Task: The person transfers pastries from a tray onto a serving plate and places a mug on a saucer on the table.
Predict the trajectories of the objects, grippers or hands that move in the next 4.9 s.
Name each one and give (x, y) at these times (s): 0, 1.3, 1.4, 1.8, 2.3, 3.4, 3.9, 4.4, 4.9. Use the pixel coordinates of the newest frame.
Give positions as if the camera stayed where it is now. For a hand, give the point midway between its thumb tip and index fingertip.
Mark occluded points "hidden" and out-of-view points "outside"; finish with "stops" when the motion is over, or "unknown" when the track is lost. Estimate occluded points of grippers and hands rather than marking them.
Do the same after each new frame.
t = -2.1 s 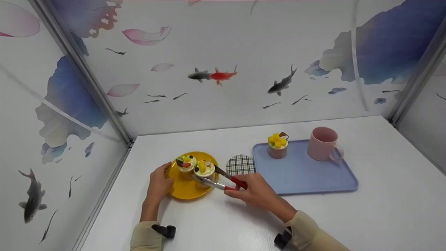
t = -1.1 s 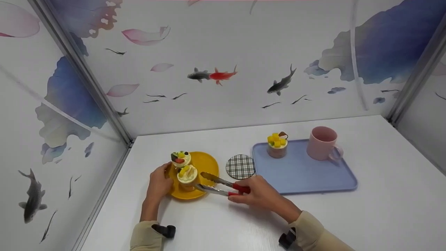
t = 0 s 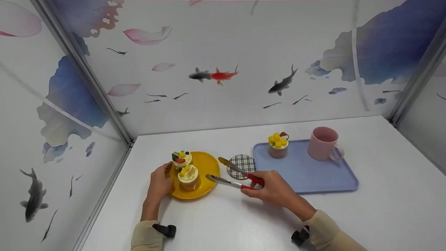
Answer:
metal tongs with red handles: (244, 180) (270, 166) (272, 164) (278, 159) (288, 152) (295, 150) (295, 151) (294, 155) (295, 157)
right hand: (247, 187) (274, 172) (276, 171) (280, 165) (290, 158) (298, 156) (298, 156) (297, 165) (296, 166)

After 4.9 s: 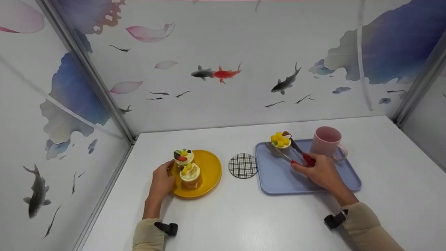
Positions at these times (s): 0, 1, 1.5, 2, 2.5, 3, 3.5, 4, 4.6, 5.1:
metal tongs with red handles: (297, 157) (297, 157) (296, 157) (294, 157) (291, 156) (287, 159) (278, 162) (272, 165) (267, 166) (260, 167)
cupcake topped with mango cubes: (281, 144) (281, 144) (280, 142) (278, 141) (275, 141) (268, 143) (258, 146) (251, 149) (245, 152) (238, 153)
right hand: (299, 166) (298, 164) (298, 164) (296, 163) (294, 162) (289, 163) (282, 166) (275, 168) (269, 171) (262, 171)

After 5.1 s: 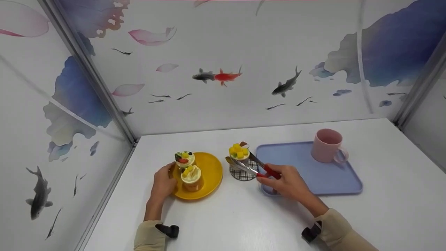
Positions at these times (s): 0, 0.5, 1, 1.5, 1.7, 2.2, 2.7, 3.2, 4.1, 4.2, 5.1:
metal tongs with red handles: (261, 169) (257, 170) (249, 171) (240, 173) (237, 173) (231, 173) (231, 175) (236, 176) (250, 174) (252, 174) (276, 177)
cupcake topped with mango cubes: (239, 155) (235, 154) (227, 156) (219, 159) (216, 160) (210, 160) (208, 161) (203, 161) stops
left hand: (178, 171) (178, 171) (178, 171) (178, 171) (177, 171) (177, 171) (177, 171) (177, 172) (177, 170) (177, 169) (171, 152)
right hand: (263, 173) (259, 173) (251, 177) (243, 179) (239, 179) (234, 180) (234, 182) (238, 183) (252, 176) (255, 175) (278, 179)

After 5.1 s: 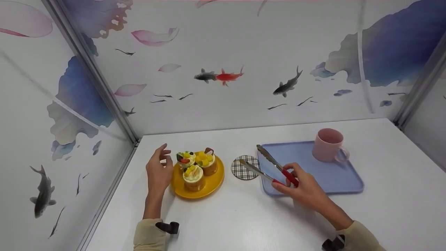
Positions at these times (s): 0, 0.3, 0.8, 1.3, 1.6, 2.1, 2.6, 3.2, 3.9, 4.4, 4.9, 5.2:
metal tongs with red handles: (278, 176) (282, 177) (298, 180) (322, 187) (332, 190) (337, 194) stops
left hand: (173, 151) (187, 147) (222, 157) (236, 166) (243, 170) (248, 168) (248, 173) stops
right hand: (280, 178) (285, 179) (300, 179) (325, 187) (335, 191) (342, 196) (343, 196) (354, 170) (347, 153) (343, 155) stops

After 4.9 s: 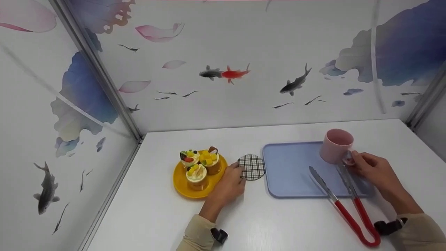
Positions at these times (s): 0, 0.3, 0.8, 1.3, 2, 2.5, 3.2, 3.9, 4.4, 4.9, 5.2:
pink mug: (337, 146) (337, 146) (337, 147) (335, 145) (333, 141) (324, 155) (316, 147) (298, 146) (287, 146) (273, 151) (264, 153)
right hand: (352, 157) (351, 157) (352, 158) (353, 155) (351, 152) (344, 152) (338, 150) (320, 147) (309, 149) (291, 149) (282, 150)

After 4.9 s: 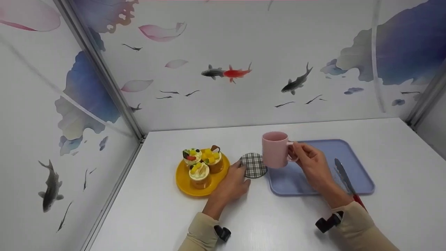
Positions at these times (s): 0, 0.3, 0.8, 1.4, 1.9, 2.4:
pink mug: (275, 149) (267, 151) (259, 150) (252, 149) stops
right hand: (293, 147) (284, 148) (275, 147) (266, 148) (268, 150) (268, 154)

